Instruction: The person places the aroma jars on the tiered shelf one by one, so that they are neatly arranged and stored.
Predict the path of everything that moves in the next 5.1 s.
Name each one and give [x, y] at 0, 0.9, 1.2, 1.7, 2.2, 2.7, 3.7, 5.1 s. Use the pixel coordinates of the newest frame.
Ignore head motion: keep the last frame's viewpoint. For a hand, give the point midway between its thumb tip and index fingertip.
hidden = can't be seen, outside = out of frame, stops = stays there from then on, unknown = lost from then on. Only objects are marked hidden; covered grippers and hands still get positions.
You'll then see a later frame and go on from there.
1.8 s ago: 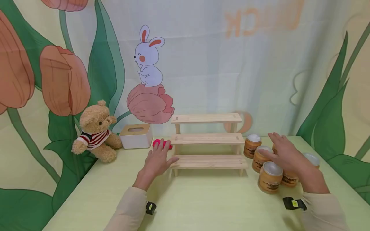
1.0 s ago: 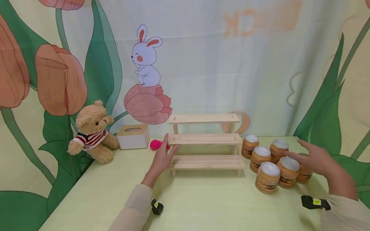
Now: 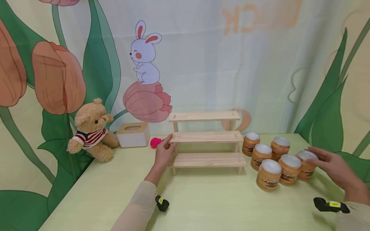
orange aroma jar with white lid: [306, 165] [318, 152] [308, 140] [252, 141] [213, 139] [197, 119] [190, 106] [190, 107]
right hand: [296, 150] [309, 138] [298, 129] [249, 132] [209, 132] [194, 112] [189, 101] [262, 135]

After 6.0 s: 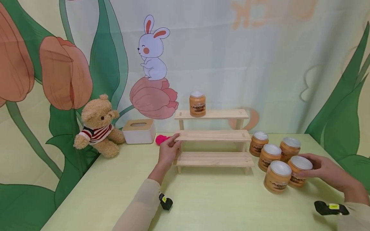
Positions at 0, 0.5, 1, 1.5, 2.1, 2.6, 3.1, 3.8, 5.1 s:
orange aroma jar with white lid: [299, 171] [302, 168] [306, 150] [263, 147] [236, 128] [224, 110] [220, 105] stops
right hand: [287, 159] [293, 156] [297, 140] [257, 138] [231, 120] [221, 103] [218, 99] [230, 101] [282, 142]

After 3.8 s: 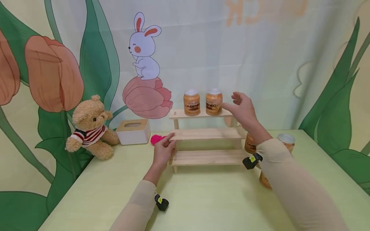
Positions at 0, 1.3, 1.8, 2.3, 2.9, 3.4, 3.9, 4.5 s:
orange aroma jar with white lid: [286, 143] [284, 146] [286, 143] [288, 128] [244, 139] [207, 145] [192, 132] [190, 126]
right hand: [224, 99] [276, 138] [278, 138] [281, 123] [239, 131] [205, 136] [191, 126] [189, 120]

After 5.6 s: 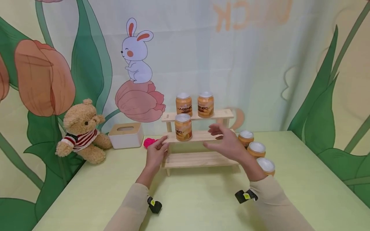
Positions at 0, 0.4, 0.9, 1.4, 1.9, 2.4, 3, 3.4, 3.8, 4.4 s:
orange aroma jar with white lid: [266, 167] [266, 167] [266, 167] [263, 173] [265, 173] [265, 164] [260, 144] [243, 140] [228, 138] [215, 129]
right hand: [205, 133] [233, 136] [257, 153] [257, 162] [258, 162] [257, 154] [253, 133] [238, 132] [224, 129] [213, 121]

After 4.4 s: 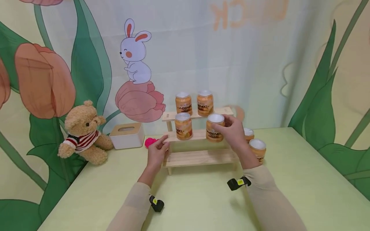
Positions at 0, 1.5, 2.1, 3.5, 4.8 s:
orange aroma jar with white lid: [257, 150] [257, 150] [257, 150] [256, 153] [257, 142]
right hand: [213, 120] [208, 117] [218, 112] [250, 144] [253, 133]

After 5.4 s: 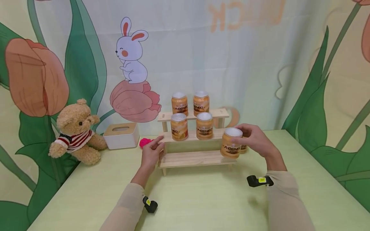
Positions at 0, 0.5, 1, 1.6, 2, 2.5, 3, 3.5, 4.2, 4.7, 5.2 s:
orange aroma jar with white lid: [232, 143] [213, 145] [198, 148] [188, 151] stops
orange aroma jar with white lid: [243, 148] [243, 148] [243, 148] [243, 148] [243, 148] [243, 148] [243, 148] [243, 148] [243, 148] [243, 148] [237, 140]
right hand: [227, 134] [209, 136] [194, 138] [186, 141] [186, 141] [189, 137] [210, 122] [228, 116] [237, 121] [236, 128] [235, 132]

